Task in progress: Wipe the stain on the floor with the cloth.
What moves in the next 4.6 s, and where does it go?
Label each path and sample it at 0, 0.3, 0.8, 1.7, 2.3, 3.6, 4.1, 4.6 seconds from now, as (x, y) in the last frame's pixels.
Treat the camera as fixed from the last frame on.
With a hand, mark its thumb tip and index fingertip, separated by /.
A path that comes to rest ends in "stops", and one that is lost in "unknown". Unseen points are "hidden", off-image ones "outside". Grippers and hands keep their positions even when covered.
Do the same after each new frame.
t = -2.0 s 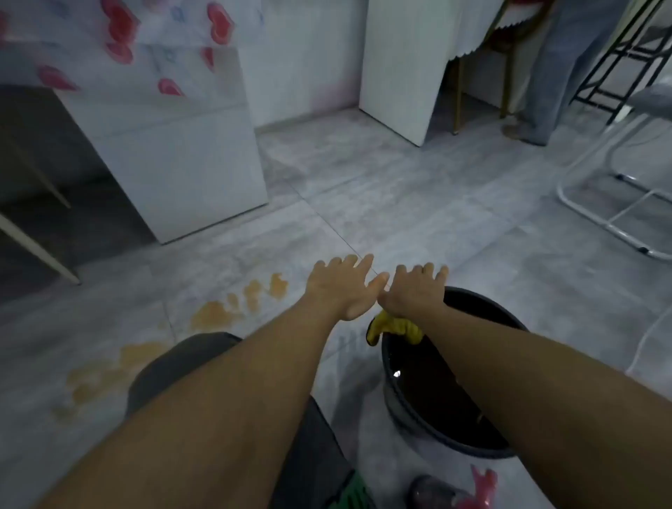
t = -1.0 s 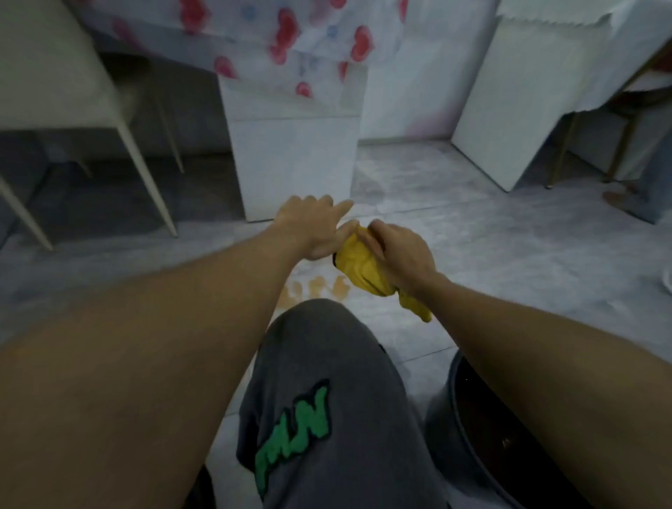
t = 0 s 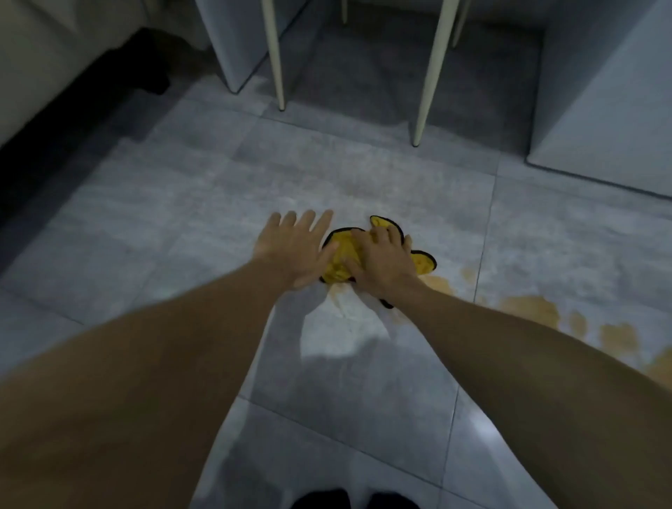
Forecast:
yellow cloth with black trim: (362, 255) (367, 247) (371, 333) (451, 329) (495, 277) (585, 350) (654, 377) outside
left hand: (335, 244)/(327, 209) (334, 271)/(330, 242) (329, 303)/(326, 269) (425, 347)/(419, 303) (468, 283)/(459, 249) (551, 361)/(541, 318) (611, 380)/(604, 340) (640, 359)/(632, 325)
right hand: (344, 256)/(355, 234) (333, 255)/(348, 228) (336, 360)/(349, 314) (409, 348)/(428, 304) (453, 285)/(468, 251) (532, 354)/(560, 315) (590, 374)/(624, 337) (618, 353)/(657, 323)

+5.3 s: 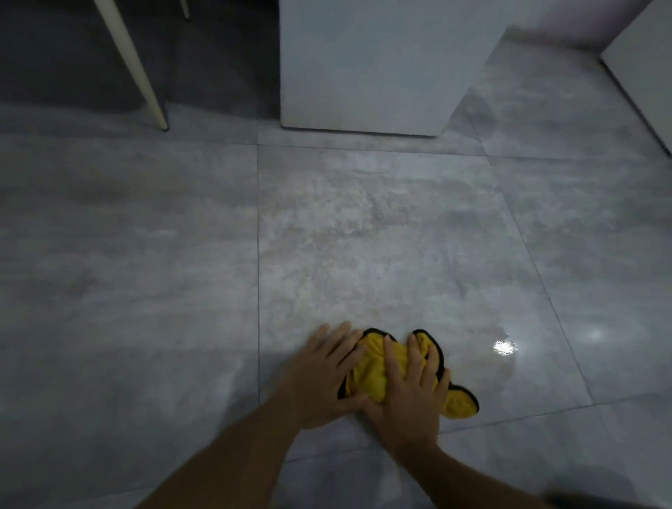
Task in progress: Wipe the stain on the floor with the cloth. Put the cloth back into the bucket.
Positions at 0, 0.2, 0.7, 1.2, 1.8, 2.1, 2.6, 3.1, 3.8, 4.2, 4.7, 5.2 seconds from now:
yellow cloth with black trim: (397, 370) (335, 358) (121, 360) (137, 324) (345, 259) (429, 290) (435, 376) (246, 369) (149, 354) (298, 296) (415, 319) (475, 270)
left hand: (368, 392)/(362, 342) (304, 395)/(296, 345) (91, 410)/(65, 369) (102, 353)/(78, 322) (323, 271)/(313, 240) (407, 305)/(399, 272) (405, 383)/(399, 345) (205, 394)/(201, 355) (92, 388)/(88, 350) (265, 303)/(260, 273) (388, 330)/(382, 296) (500, 285)/(484, 233)
right hand: (352, 391)/(385, 345) (291, 392)/(317, 333) (75, 424)/(85, 354) (98, 369)/(93, 314) (317, 274)/(325, 240) (393, 302)/(410, 264) (393, 400)/(410, 352) (206, 419)/(216, 356) (91, 416)/(108, 346) (264, 317)/(275, 276) (388, 325)/(401, 293) (484, 273)/(479, 266)

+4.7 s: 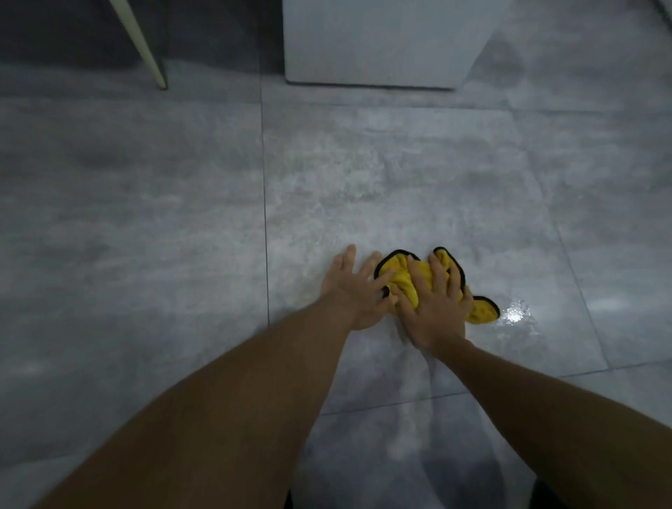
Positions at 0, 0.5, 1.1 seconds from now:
yellow cloth with black trim: (425, 284) (490, 230) outside
left hand: (397, 295)/(391, 261) (518, 243)/(503, 188) outside
right hand: (398, 290)/(412, 259) (500, 233)/(494, 226) outside

